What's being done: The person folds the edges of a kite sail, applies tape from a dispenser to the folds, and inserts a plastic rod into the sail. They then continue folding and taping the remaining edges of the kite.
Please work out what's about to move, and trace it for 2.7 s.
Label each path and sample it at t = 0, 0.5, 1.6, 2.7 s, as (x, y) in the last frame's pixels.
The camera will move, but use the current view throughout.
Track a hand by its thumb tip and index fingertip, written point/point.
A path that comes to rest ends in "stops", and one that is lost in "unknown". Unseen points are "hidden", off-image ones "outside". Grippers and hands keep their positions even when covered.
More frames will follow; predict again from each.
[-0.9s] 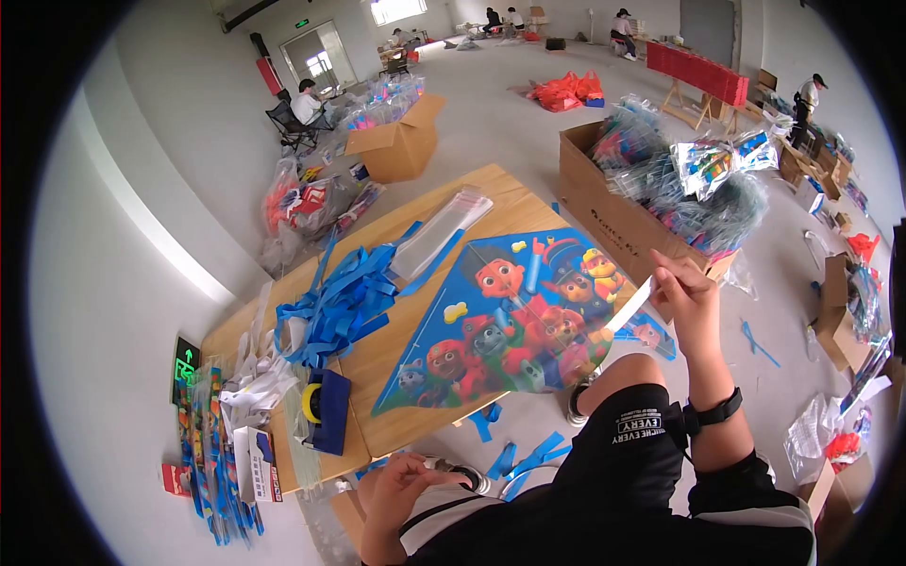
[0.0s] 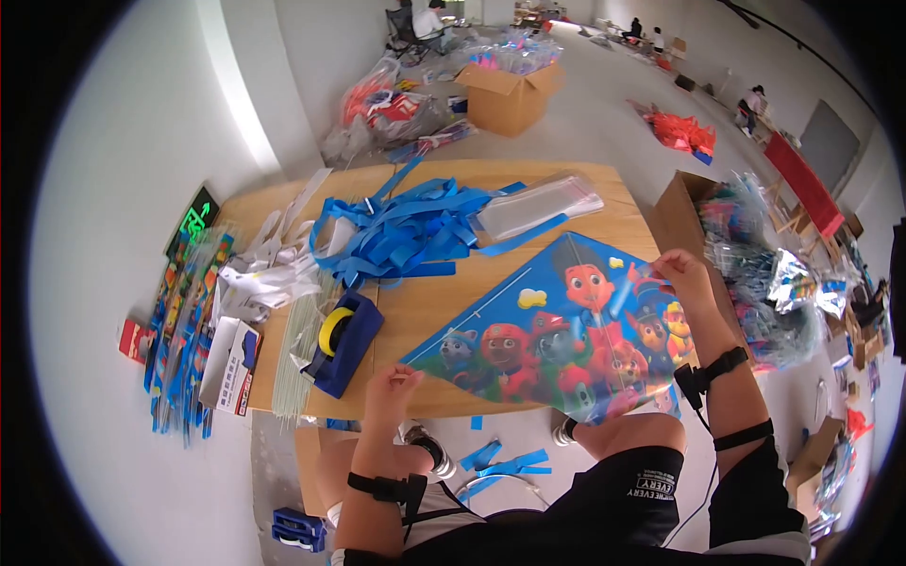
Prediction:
blue cartoon-printed kite sail: (573, 333) (549, 322) stops
left hand: (417, 376)/(414, 377) (399, 368)/(387, 362) (402, 360)/(389, 353) (406, 362)/(395, 352)
right hand: (657, 264)/(657, 263) (585, 246)/(587, 237) (553, 248)/(558, 237) (551, 248)/(555, 241)

